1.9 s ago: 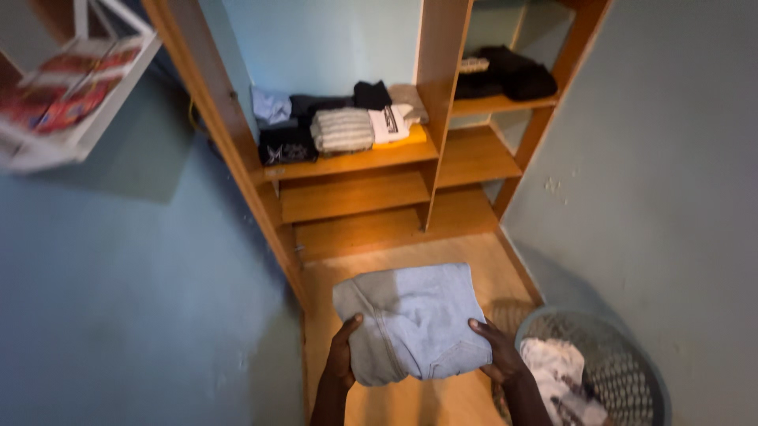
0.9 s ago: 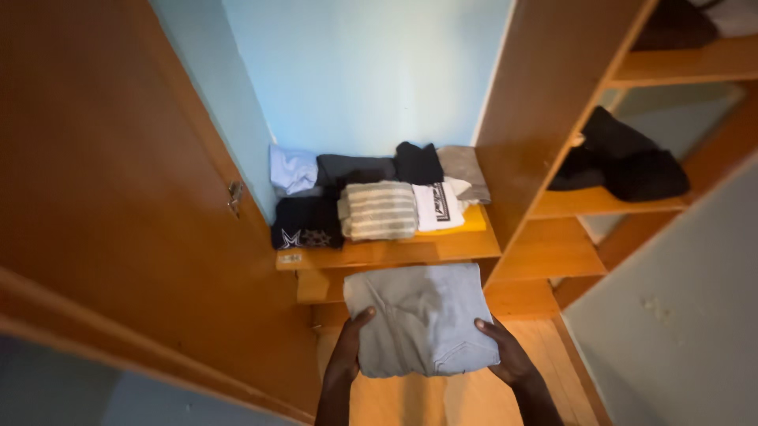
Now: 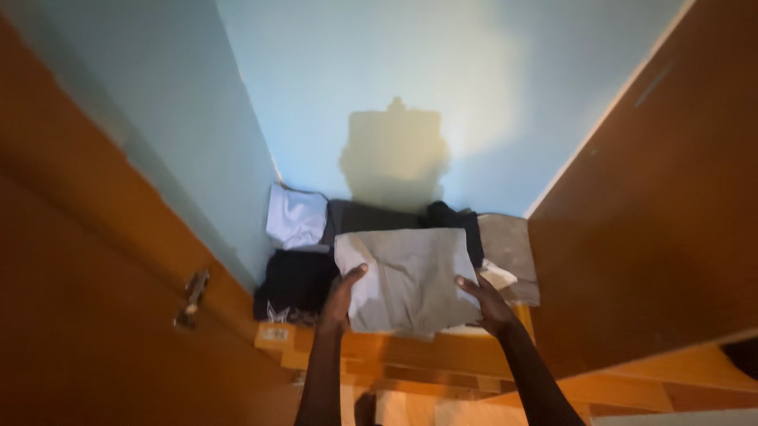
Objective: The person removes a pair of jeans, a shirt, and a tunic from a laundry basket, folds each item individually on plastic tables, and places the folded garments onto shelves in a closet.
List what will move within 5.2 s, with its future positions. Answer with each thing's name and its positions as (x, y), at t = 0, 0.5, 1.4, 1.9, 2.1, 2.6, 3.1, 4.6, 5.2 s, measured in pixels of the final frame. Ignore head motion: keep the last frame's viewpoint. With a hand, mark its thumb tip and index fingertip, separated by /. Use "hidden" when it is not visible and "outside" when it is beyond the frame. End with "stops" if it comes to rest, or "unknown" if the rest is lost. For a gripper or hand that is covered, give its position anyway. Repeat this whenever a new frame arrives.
folded light grey-blue jeans: (407, 280) (393, 215) (387, 184) hidden hidden hidden hidden hidden hidden
left hand: (361, 272)/(369, 270) (392, 239)/(378, 220) (488, 344)/(487, 337) outside outside outside outside outside unknown
right hand: (460, 281)/(458, 272) (427, 247)/(433, 229) outside outside outside outside outside outside unknown

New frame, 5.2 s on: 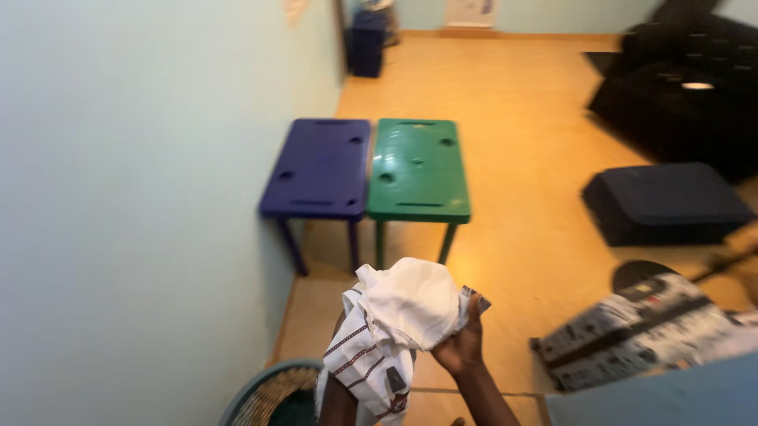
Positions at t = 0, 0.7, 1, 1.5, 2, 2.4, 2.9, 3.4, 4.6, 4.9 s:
white tunic with patterned trim: (393, 329) (526, 275) (547, 243) (542, 173) (562, 138) (593, 109) (608, 84) (630, 71) (691, 61) (687, 54)
left hand: (368, 316)/(386, 304) (494, 243)/(508, 237) (502, 206)/(519, 206) (509, 146)/(524, 150) (524, 112)/(534, 116) (550, 94)/(552, 99) (569, 74)/(563, 77) (599, 58)/(596, 55) (696, 31)/(699, 29) (698, 28)/(700, 26)
right hand: (480, 296)/(431, 281) (581, 264)/(559, 254) (606, 234)/(586, 225) (587, 156)/(574, 153) (618, 116)/(599, 116) (642, 78)/(625, 79) (668, 57)/(651, 60) (690, 54)/(679, 59) (734, 69)/(733, 79) (703, 57)/(715, 66)

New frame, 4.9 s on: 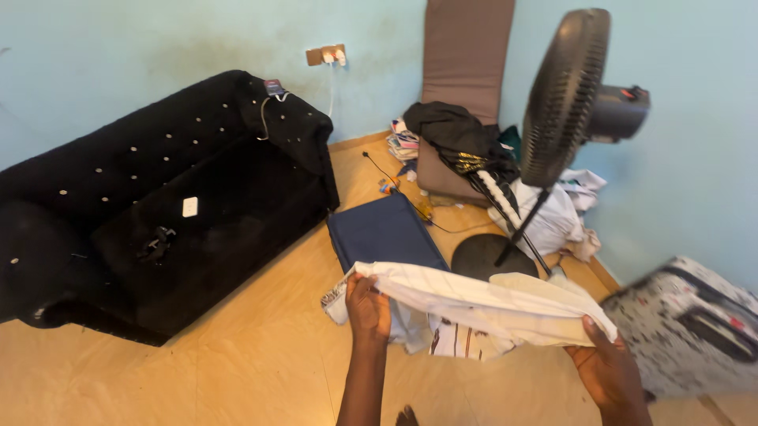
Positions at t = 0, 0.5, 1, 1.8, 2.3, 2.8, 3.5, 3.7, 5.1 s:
white tunic with patterned trim: (468, 310) outside outside hidden hidden outside outside outside outside
left hand: (375, 280)/(361, 274) (511, 363)/(501, 345) outside outside unknown
right hand: (589, 320)/(578, 303) outside outside unknown

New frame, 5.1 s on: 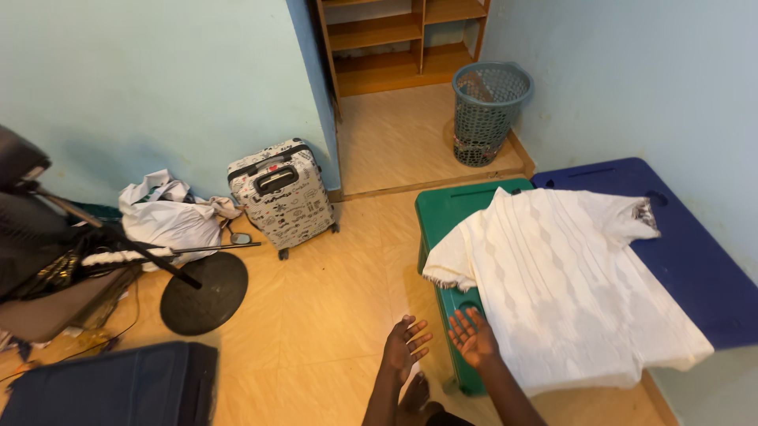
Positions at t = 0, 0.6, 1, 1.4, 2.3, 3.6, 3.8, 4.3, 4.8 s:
white tunic with patterned trim: (563, 284) (545, 264) (535, 251) (527, 245) (542, 235) (548, 265) (555, 260) (563, 264) (550, 267)
left hand: (404, 318)/(414, 319) (424, 251)/(413, 248) (429, 260)/(424, 260) (425, 238)/(423, 236) (480, 209)/(482, 212) (518, 346)/(517, 354) (515, 358)/(513, 366) (538, 354)/(543, 344) (528, 364)/(534, 347)
right hand: (474, 310)/(467, 309) (466, 271)/(474, 277) (441, 269)/(464, 278) (438, 262)/(443, 269) (508, 232)/(496, 245) (500, 382)/(529, 390) (494, 387)/(519, 388) (569, 391)/(569, 393) (600, 406)/(612, 412)

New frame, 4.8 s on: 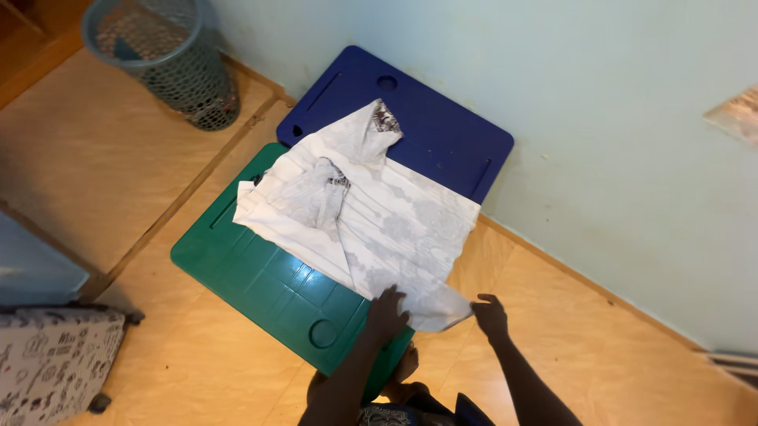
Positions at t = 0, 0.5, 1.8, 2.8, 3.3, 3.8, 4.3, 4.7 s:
white tunic with patterned trim: (367, 222) (354, 219) (365, 235) (365, 235) (365, 235) (365, 235) (349, 237) (357, 244)
left hand: (408, 313)/(403, 293) (340, 307)/(332, 281) (327, 307)/(336, 302) (413, 282)/(423, 276) (393, 266)/(405, 259) (346, 236)/(366, 209) (388, 176)/(371, 163) (383, 161)/(377, 160)
right hand: (467, 299)/(475, 294) (389, 328)/(386, 299) (501, 336)/(490, 326) (485, 267)/(469, 264) (463, 237)/(449, 237) (432, 155)/(402, 173) (388, 151)/(386, 157) (378, 153)/(377, 161)

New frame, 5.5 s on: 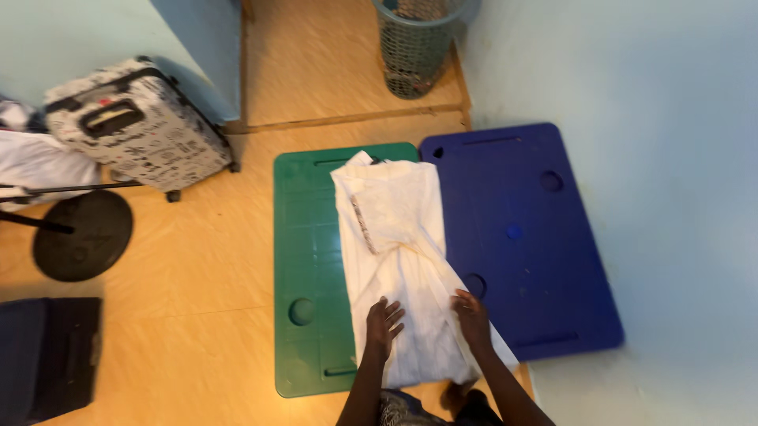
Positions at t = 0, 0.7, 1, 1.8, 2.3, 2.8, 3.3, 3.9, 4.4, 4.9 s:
white tunic with patterned trim: (405, 270) (388, 270) (382, 276) (391, 268) (381, 286) (395, 293) (391, 294) (376, 277) (386, 274) (388, 273)
left hand: (382, 300)/(387, 299) (452, 332)/(451, 337) (434, 357)/(434, 359) (369, 385)/(360, 377) (355, 378)/(353, 390) (353, 396)/(353, 397) (346, 401)/(337, 400) (341, 318)/(335, 310) (365, 384)/(370, 351) (356, 367)/(361, 350)
right hand: (450, 296)/(453, 285) (473, 360)/(482, 356) (429, 397)/(438, 388) (427, 377)/(435, 373) (435, 377)/(430, 375) (442, 391)/(438, 382) (448, 381)/(448, 372) (428, 309)/(437, 298) (417, 392)/(417, 344) (432, 384)/(419, 347)

